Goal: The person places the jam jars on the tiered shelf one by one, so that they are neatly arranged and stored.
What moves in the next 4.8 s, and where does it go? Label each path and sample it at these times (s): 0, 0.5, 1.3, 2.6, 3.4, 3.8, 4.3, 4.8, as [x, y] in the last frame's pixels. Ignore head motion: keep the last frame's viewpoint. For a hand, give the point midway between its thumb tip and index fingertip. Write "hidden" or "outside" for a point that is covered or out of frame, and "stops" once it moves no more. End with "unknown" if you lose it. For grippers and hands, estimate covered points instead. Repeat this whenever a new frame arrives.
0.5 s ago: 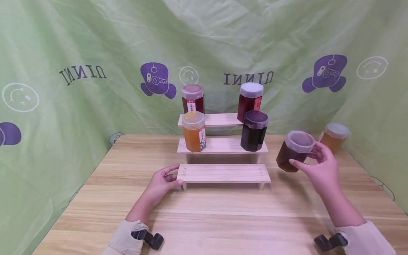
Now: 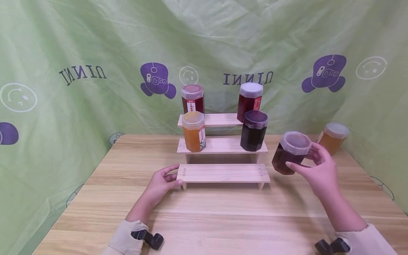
dark jam jar with translucent lid: [291, 153] [285, 156] [271, 159] [234, 161] [211, 163] [203, 163] [197, 161] [196, 160]
right hand: [298, 153] [291, 156] [276, 159] [240, 161] [215, 162] [207, 162] [201, 160] [201, 160]

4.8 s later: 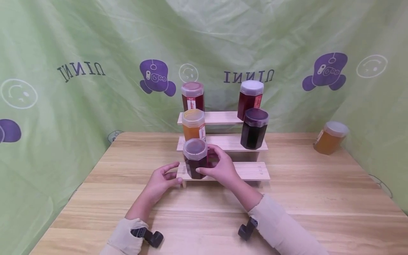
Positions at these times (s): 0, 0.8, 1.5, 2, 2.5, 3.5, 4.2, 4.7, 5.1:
right hand: [201, 159] [214, 161] [230, 161] [246, 160] [266, 152] [294, 142] [314, 142] [333, 144] [341, 143]

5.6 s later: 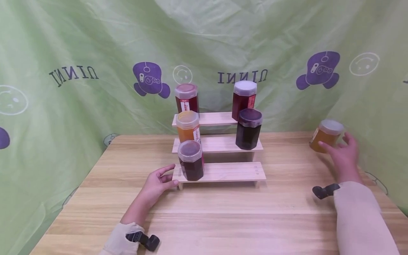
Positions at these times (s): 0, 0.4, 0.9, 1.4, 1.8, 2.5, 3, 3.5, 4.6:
orange jam jar with white lid: [326, 136] [326, 136] [325, 136] [325, 136] [323, 140] [322, 145] [318, 148] [316, 149] [304, 148]
right hand: [338, 136] [336, 131] [333, 128] [333, 129] [332, 132] [332, 138] [329, 140] [326, 140] [313, 139]

